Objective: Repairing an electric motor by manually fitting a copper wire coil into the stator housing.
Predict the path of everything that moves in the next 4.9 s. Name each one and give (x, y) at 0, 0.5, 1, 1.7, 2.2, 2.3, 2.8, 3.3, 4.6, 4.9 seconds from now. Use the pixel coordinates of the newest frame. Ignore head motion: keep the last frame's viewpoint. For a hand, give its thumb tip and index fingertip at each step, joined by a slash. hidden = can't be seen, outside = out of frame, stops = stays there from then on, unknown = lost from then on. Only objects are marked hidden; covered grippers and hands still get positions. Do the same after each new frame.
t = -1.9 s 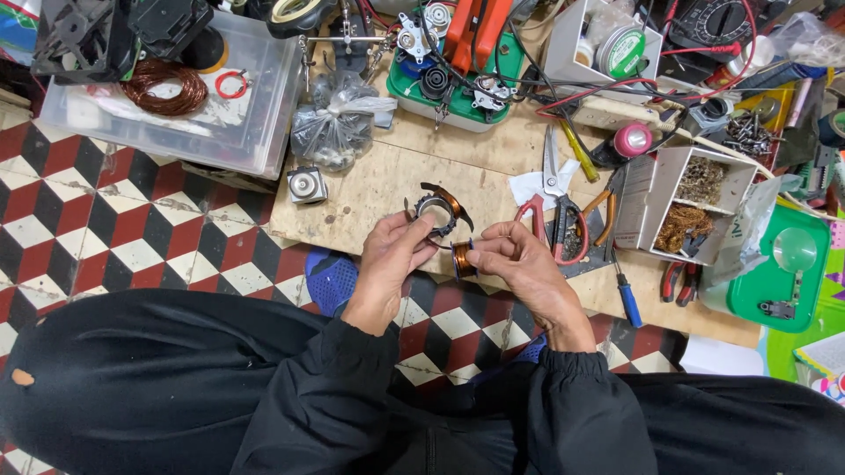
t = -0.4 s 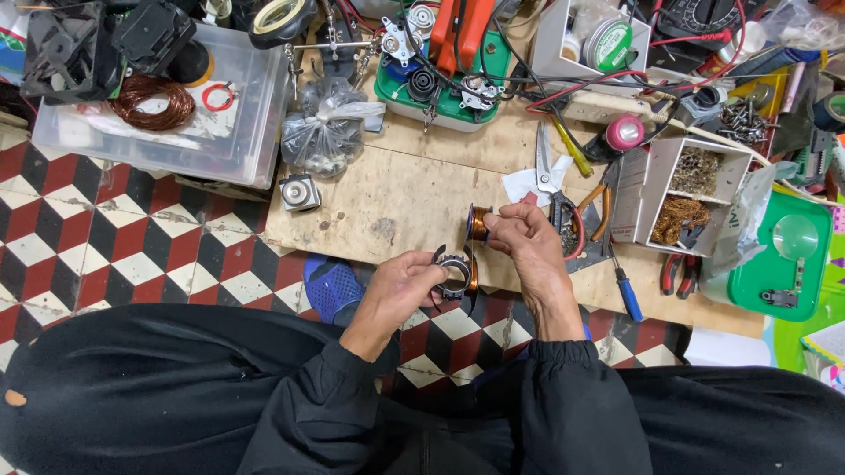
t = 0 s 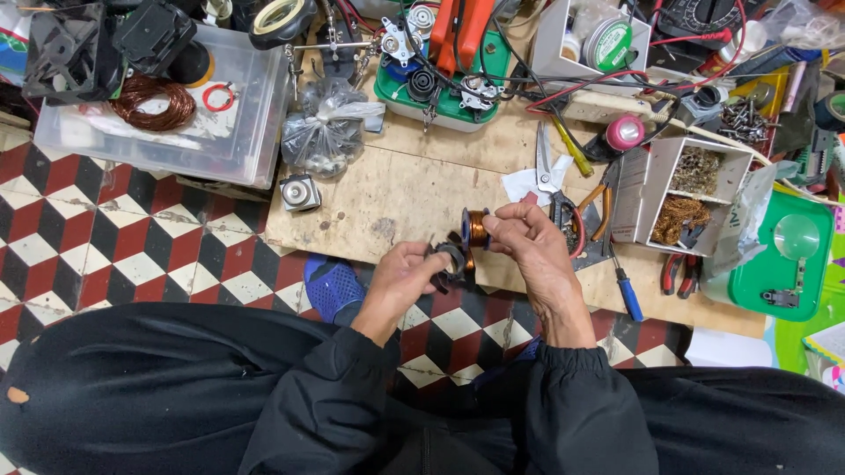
black ring-shaped motor stator with copper winding: (450, 261) (427, 221) (448, 233) (461, 279) (453, 272) (452, 273) (452, 276) (452, 260) (461, 280) (458, 281)
small spool of copper wire: (475, 230) (457, 260) (465, 241) (479, 227) (479, 228) (479, 229) (484, 223) (480, 232) (477, 229) (482, 225)
left hand: (447, 259)/(430, 252) (420, 219)/(398, 222) (437, 233)/(432, 230) (453, 277)/(445, 266) (445, 270)/(440, 258) (445, 270)/(439, 260) (441, 278)/(435, 268) (446, 255)/(431, 250) (453, 278)/(444, 268) (447, 277)/(439, 269)
right hand: (487, 221)/(501, 214) (462, 260)/(475, 237) (470, 240)/(484, 228) (485, 224)/(505, 218) (485, 226)/(505, 219) (486, 225)/(505, 219) (492, 220)/(509, 217) (493, 224)/(507, 218) (487, 225)/(504, 222) (494, 222)/(509, 219)

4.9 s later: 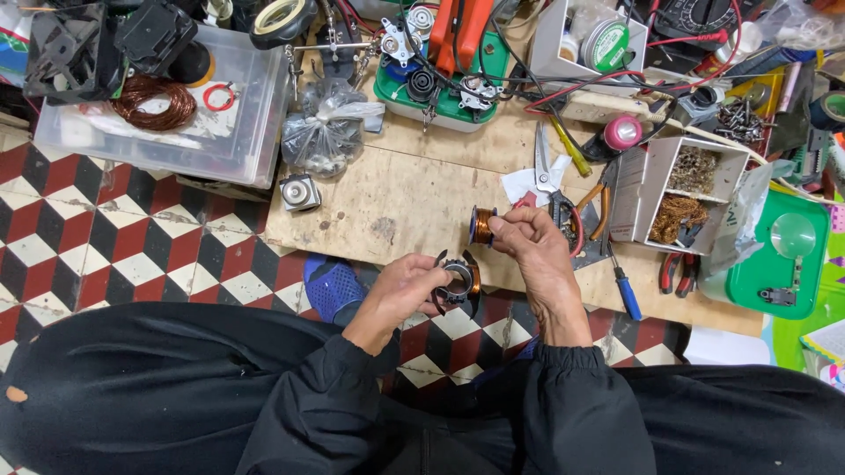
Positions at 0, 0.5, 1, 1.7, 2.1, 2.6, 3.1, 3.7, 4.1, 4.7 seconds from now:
black ring-shaped motor stator with copper winding: (458, 281) (443, 247) (432, 218) (468, 286) (465, 289) (461, 281) (458, 282) (456, 284) (459, 277) (429, 226)
small spool of copper wire: (482, 226) (474, 239) (458, 259) (468, 236) (474, 233) (476, 235) (477, 231) (481, 228) (475, 232) (454, 263)
left hand: (447, 278)/(439, 270) (439, 244)/(419, 243) (425, 217)/(410, 218) (459, 290)/(452, 276) (455, 293)/(449, 281) (451, 288)/(446, 274) (449, 288)/(444, 273) (449, 290)/(440, 276) (454, 275)/(436, 267) (424, 226)/(399, 227)
right hand: (494, 222)/(508, 219) (489, 230)/(502, 224) (462, 258)/(476, 240) (477, 234)/(492, 227) (482, 229)/(497, 226) (482, 232)/(500, 227) (484, 228)/(501, 223) (492, 223)/(506, 220) (490, 225)/(501, 223) (461, 262)/(473, 243)

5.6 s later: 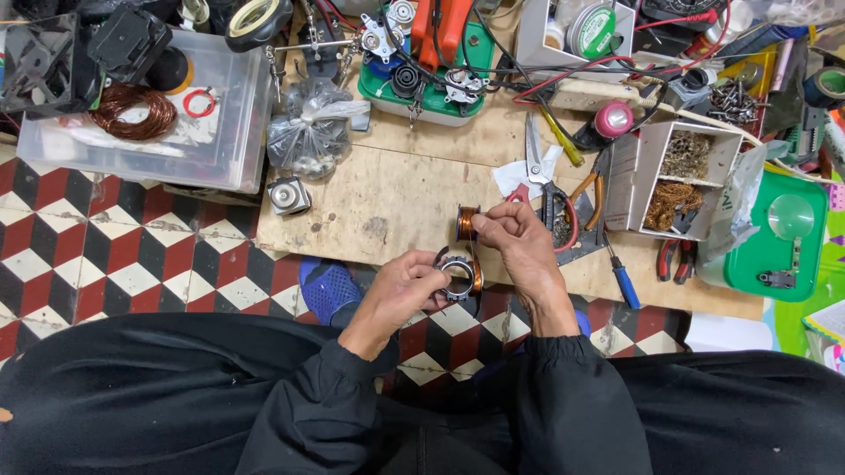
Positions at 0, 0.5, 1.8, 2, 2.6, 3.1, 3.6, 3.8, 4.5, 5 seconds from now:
black ring-shaped motor stator with copper winding: (458, 276) (447, 261) (461, 274) (459, 278) (432, 244) (428, 220) (462, 274) (461, 273) (436, 244) (425, 225)
small spool of copper wire: (467, 223) (467, 228) (465, 229) (466, 229) (460, 241) (453, 253) (464, 232) (466, 229) (464, 234) (452, 253)
left hand: (450, 278)/(441, 264) (443, 259)/(421, 253) (452, 272)/(446, 259) (453, 276)/(445, 263) (430, 239)/(409, 238) (419, 222)/(405, 220) (449, 273)/(445, 257) (449, 274)/(446, 261) (435, 243)/(412, 240) (420, 225)/(394, 228)
right hand: (475, 220)/(491, 214) (476, 222)/(492, 215) (474, 225)/(490, 216) (476, 222)/(491, 213) (473, 232)/(487, 222) (456, 246)/(470, 233) (470, 227)/(486, 218) (472, 224)/(489, 215) (478, 227)/(490, 216) (465, 253)/(476, 231)

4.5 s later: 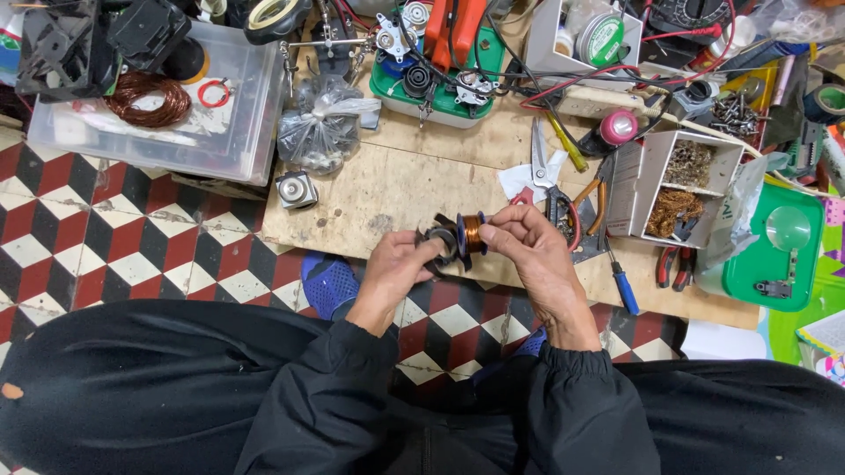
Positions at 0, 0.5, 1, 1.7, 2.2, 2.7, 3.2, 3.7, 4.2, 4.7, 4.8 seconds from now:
black ring-shaped motor stator with copper winding: (440, 244) (430, 225) (426, 217) (445, 242) (449, 254) (441, 245) (415, 205) (423, 184) (449, 190) (476, 206) (476, 205)
small spool of copper wire: (470, 235) (457, 253) (454, 256) (463, 225) (456, 206) (456, 208) (450, 233) (450, 223) (472, 187) (482, 158) (483, 156)
left hand: (439, 243)/(415, 240) (427, 225)/(399, 227) (420, 216)/(399, 221) (436, 246)/(429, 229) (440, 253)/(435, 236) (433, 243)/(418, 235) (409, 206)/(390, 208) (412, 187)/(410, 185) (436, 189)/(439, 178) (463, 203)/(465, 191) (464, 202)/(465, 191)
right hand: (484, 229)/(496, 218) (470, 253)/(481, 233) (464, 257)/(477, 238) (463, 221)/(469, 206) (461, 204)/(478, 195) (470, 209)/(483, 194) (461, 233)/(473, 215) (456, 225)/(470, 202) (475, 193)/(486, 176) (493, 160)/(507, 143) (497, 158)/(510, 141)

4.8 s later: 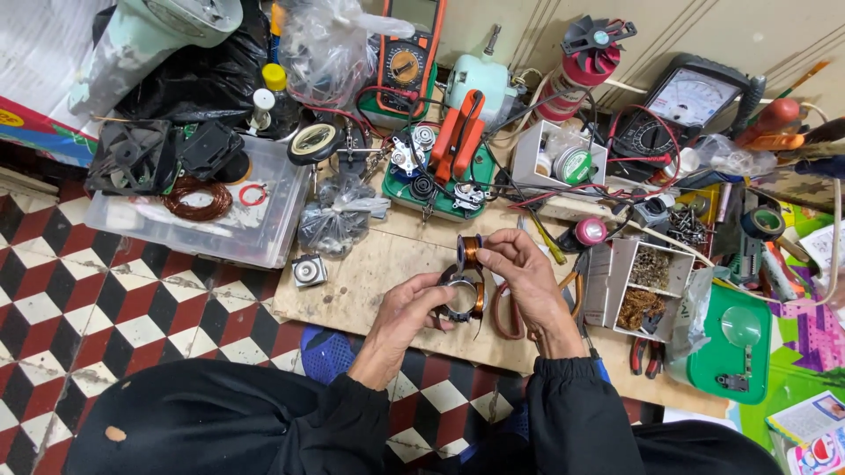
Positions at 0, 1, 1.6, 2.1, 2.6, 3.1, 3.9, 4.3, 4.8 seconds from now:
black ring-shaped motor stator with copper winding: (462, 296) (428, 245) (415, 262) (423, 288) (427, 308) (423, 300) (408, 269) (437, 313) (428, 315)
small spool of copper wire: (469, 252) (452, 273) (445, 298) (442, 266) (443, 261) (444, 270) (437, 302) (445, 277) (449, 277)
left hand: (452, 293)/(453, 282) (424, 242)/(400, 242) (411, 259)/(404, 264) (411, 287)/(410, 271) (418, 310)/(416, 289) (418, 297)/(405, 290) (401, 269)/(393, 264) (428, 314)/(425, 297) (422, 313)/(410, 304)
right hand: (480, 255)/(491, 240) (459, 281)/(471, 254) (448, 306)/(457, 282) (446, 271)/(458, 252) (445, 265)/(461, 242) (451, 276)/(464, 249) (440, 305)/(448, 281) (453, 282)/(463, 260) (457, 282)/(469, 257)

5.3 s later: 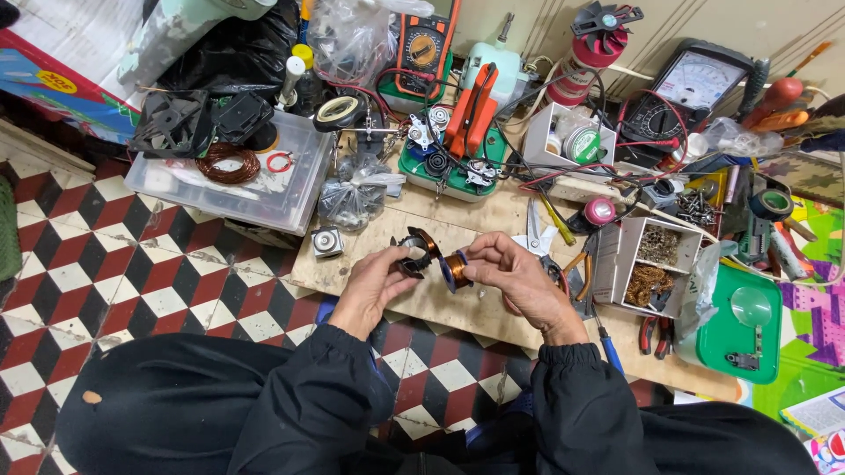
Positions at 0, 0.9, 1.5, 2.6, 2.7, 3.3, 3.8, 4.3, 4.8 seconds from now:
black ring-shaped motor stator with copper winding: (415, 252) (431, 263) (442, 280) (425, 236) (429, 240) (451, 292) (430, 275) (417, 245) (446, 277)
small spool of copper wire: (456, 269) (465, 257) (475, 238) (450, 272) (449, 272) (453, 250) (454, 258) (448, 278) (461, 262)
left hand: (410, 245)/(400, 249) (418, 242)/(427, 252) (433, 273)/(421, 259) (409, 234)/(409, 234) (414, 238)/(415, 237) (443, 282)/(442, 280) (424, 269)/(413, 266) (407, 242)/(406, 245) (434, 276)/(433, 264)
right hand: (465, 273)/(472, 248) (469, 263)/(480, 241) (481, 245)/(499, 223) (459, 275)/(467, 253) (457, 275)/(467, 252) (458, 251)/(471, 234) (467, 254)/(476, 239) (458, 277)/(465, 258) (462, 263)/(467, 245)

